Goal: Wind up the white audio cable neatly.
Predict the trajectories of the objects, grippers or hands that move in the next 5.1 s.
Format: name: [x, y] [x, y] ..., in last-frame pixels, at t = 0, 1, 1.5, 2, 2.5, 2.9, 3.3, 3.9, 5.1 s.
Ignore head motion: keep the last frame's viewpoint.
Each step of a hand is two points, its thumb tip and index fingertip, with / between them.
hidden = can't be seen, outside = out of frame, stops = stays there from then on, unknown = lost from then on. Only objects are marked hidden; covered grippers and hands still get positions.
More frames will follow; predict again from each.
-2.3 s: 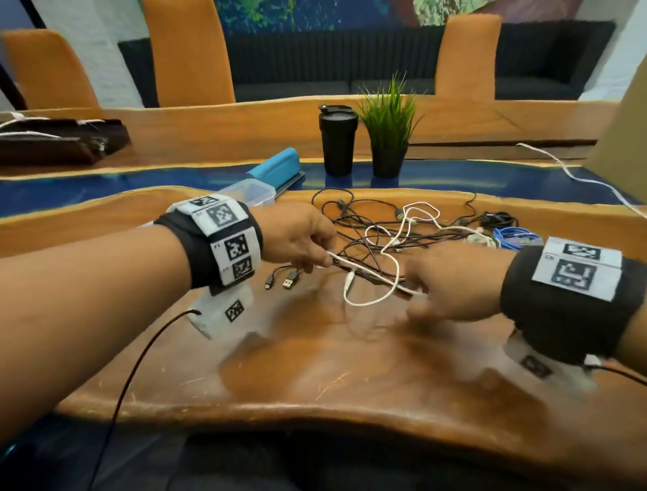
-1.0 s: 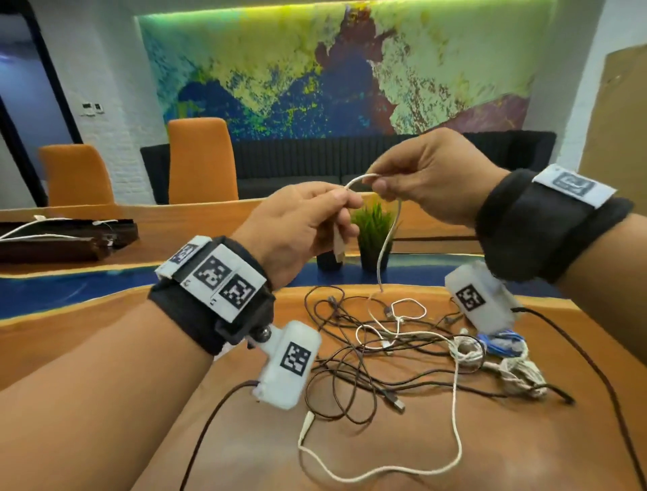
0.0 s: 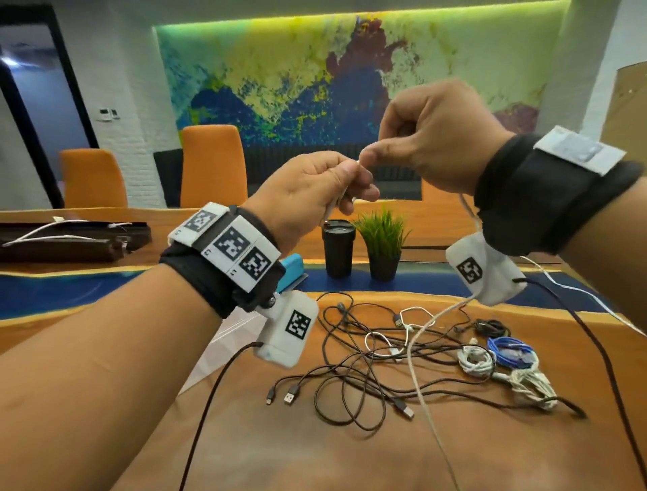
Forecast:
thick white USB cable: [465, 208] [346, 180] [358, 194] [367, 190] [357, 214] [365, 212] [352, 191] [372, 191] [361, 246]
left hand: [351, 164]/[366, 185] [346, 148]/[362, 153] [355, 183]/[372, 203] [357, 201]/[370, 225] [350, 198]/[359, 212] [347, 191]/[363, 201] [335, 168]/[356, 173] [367, 190]/[370, 213] [348, 241]/[352, 240]
right hand: [359, 152]/[384, 149] [361, 210]/[355, 220] [382, 158]/[378, 169] [381, 173]/[379, 181] [374, 198]/[360, 195] [371, 192]/[360, 198] [364, 171]/[348, 182] [388, 188]/[383, 202] [374, 231]/[359, 230]

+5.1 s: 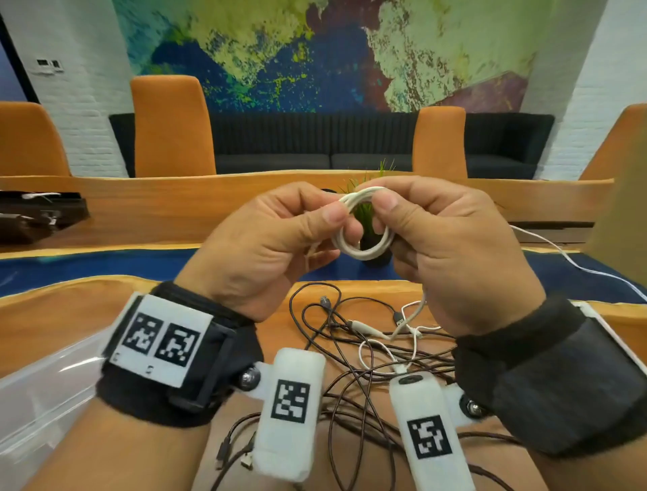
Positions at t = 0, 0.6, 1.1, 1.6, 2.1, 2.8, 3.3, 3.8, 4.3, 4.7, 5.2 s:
thick white USB cable: [364, 223] [385, 214] [288, 193] [369, 203] [375, 204] [290, 173] [314, 223] [366, 200] [373, 196] [323, 174] [350, 204]
left hand: [341, 214]/[348, 212] [375, 222]/[378, 205] [264, 174]/[277, 170] [349, 190]/[363, 192] [352, 191]/[366, 184] [270, 156]/[282, 150] [297, 205]/[302, 222] [340, 197]/[359, 202] [342, 189]/[362, 191] [301, 167]/[323, 180] [331, 186]/[343, 196]
right hand: [386, 197]/[360, 195] [402, 184]/[381, 180] [417, 225]/[400, 230] [437, 175]/[415, 167] [418, 179]/[391, 171] [457, 170]/[439, 176] [473, 175]/[460, 173] [424, 191]/[417, 190] [380, 232]/[356, 226] [360, 257]/[355, 264] [380, 224]/[370, 222]

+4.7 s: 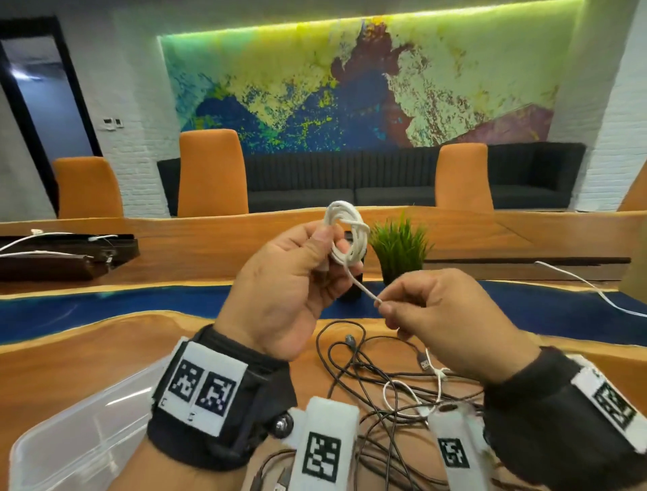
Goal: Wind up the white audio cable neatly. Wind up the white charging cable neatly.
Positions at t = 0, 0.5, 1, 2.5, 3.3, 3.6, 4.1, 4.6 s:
thick white USB cable: [347, 235] [370, 261] [383, 271] [396, 293] [393, 281] [473, 277] [633, 426] [644, 454]
left hand: [328, 233]/[347, 242] [354, 244]/[364, 252] [372, 256]/[382, 252] [377, 270]/[391, 264] [372, 257]/[383, 250] [398, 266]/[403, 260] [435, 366]/[430, 367] [418, 384]/[423, 378]
right hand: [381, 304]/[376, 311] [397, 277]/[388, 276] [387, 280]/[386, 277] [412, 271]/[394, 281] [395, 271]/[395, 266] [478, 260]/[478, 257] outside outside

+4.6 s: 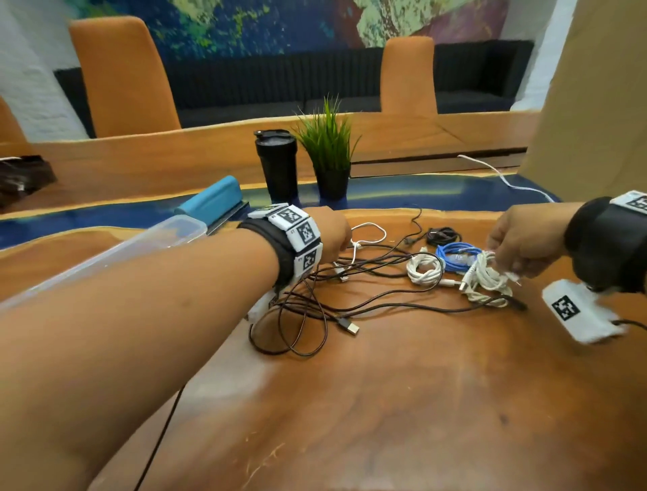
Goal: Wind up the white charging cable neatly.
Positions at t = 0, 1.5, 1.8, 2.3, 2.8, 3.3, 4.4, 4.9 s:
thick white USB cable: [487, 271] [505, 283] stops
thin white charging cable: [359, 243] [282, 4] [262, 93] [285, 66] [281, 80] [269, 57] [259, 65] [303, 57]
left hand: [335, 251]/[342, 248] [248, 22]/[244, 22] [261, 35]/[255, 44] [270, 73]/[287, 85] [267, 86]/[291, 106] [235, 32]/[249, 38] [212, 30]/[242, 66] [259, 28]/[292, 54]
right hand: [512, 270]/[503, 268] outside/[306, 11] [275, 126]/[278, 147] outside [285, 7]/[295, 32] [319, 112]/[304, 116] [371, 53]/[369, 65] [306, 9]/[267, 22]

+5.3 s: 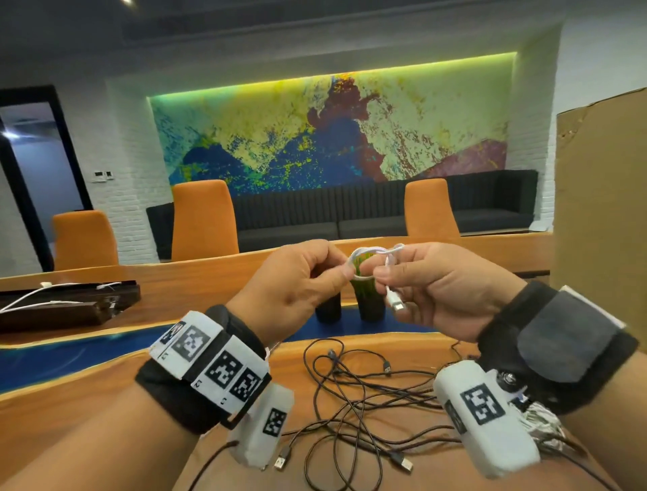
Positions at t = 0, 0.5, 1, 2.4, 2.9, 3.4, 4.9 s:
thin white charging cable: [372, 260] [331, 256] [337, 257] [354, 299] [354, 321] [365, 313] [384, 311]
left hand: [351, 267]/[352, 277] [316, 256]/[326, 265] [327, 255]/[338, 257] [351, 272]/[363, 287] [356, 290]/[364, 298] [358, 283]/[365, 286] [370, 286]/[372, 273]
right hand: [374, 274]/[360, 272] [386, 282]/[378, 287] [367, 297]/[362, 297] [361, 285]/[358, 289] [374, 280]/[373, 282] [375, 286]/[363, 287] [386, 279]/[374, 273]

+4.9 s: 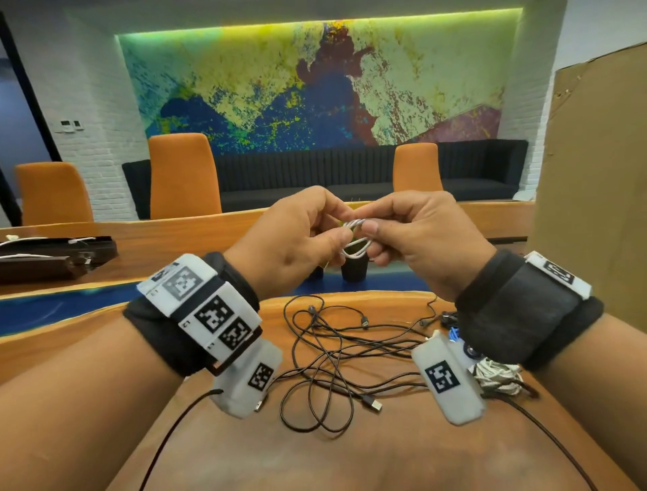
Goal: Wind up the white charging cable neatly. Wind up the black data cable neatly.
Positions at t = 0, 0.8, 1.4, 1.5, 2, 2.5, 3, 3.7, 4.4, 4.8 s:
thin white charging cable: [355, 239] [534, 372] [550, 393] stops
short black data cable: [319, 403] [319, 403] [344, 412] [331, 392] [331, 223] [277, 175] [311, 153] [277, 189] [281, 198] [303, 203]
left hand: [348, 234]/[351, 221] [346, 368]/[351, 369] [354, 388]/[355, 382] [356, 361]/[354, 363] [319, 200]/[309, 186] [290, 196]/[297, 209] [244, 114]/[264, 106] [289, 174]/[310, 175] [286, 191]/[294, 204] [300, 193]/[306, 198]
right hand: [365, 227]/[353, 221] [548, 359]/[539, 360] [476, 328]/[478, 326] [458, 336]/[459, 336] [328, 244]/[327, 239] [302, 177]/[298, 180] [335, 205]/[320, 221] [331, 209]/[321, 220] [356, 218]/[349, 222] [337, 198]/[334, 197]

